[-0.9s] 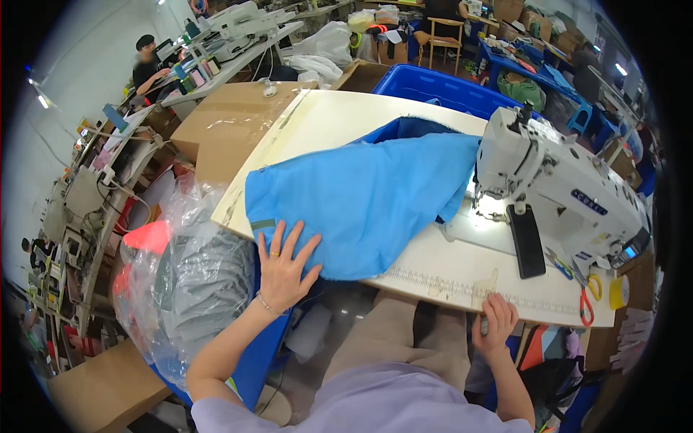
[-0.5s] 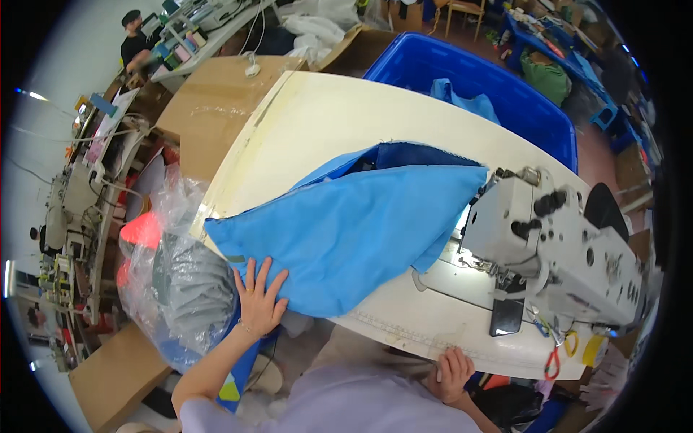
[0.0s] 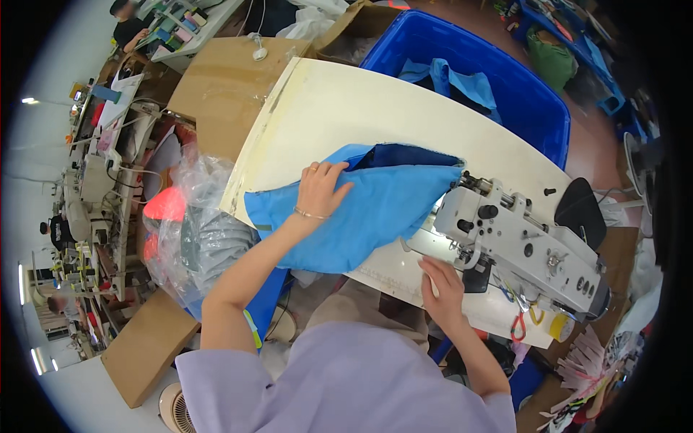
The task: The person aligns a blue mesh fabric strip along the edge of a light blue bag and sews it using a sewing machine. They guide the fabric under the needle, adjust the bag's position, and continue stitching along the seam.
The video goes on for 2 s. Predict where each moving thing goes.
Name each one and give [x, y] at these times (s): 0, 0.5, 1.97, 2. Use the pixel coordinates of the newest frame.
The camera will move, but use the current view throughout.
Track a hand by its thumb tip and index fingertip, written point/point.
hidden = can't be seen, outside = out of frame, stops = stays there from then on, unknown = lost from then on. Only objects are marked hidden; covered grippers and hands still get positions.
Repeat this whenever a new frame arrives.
light blue fabric bag: [360, 210] [318, 250] [303, 290] [304, 284]
left hand: [346, 187]/[343, 169] [264, 260]/[260, 246] [236, 327]/[268, 338] [235, 317]/[267, 327]
right hand: [425, 277]/[422, 262] [351, 207]/[344, 173] [451, 159]/[446, 137] [455, 152]/[449, 124]

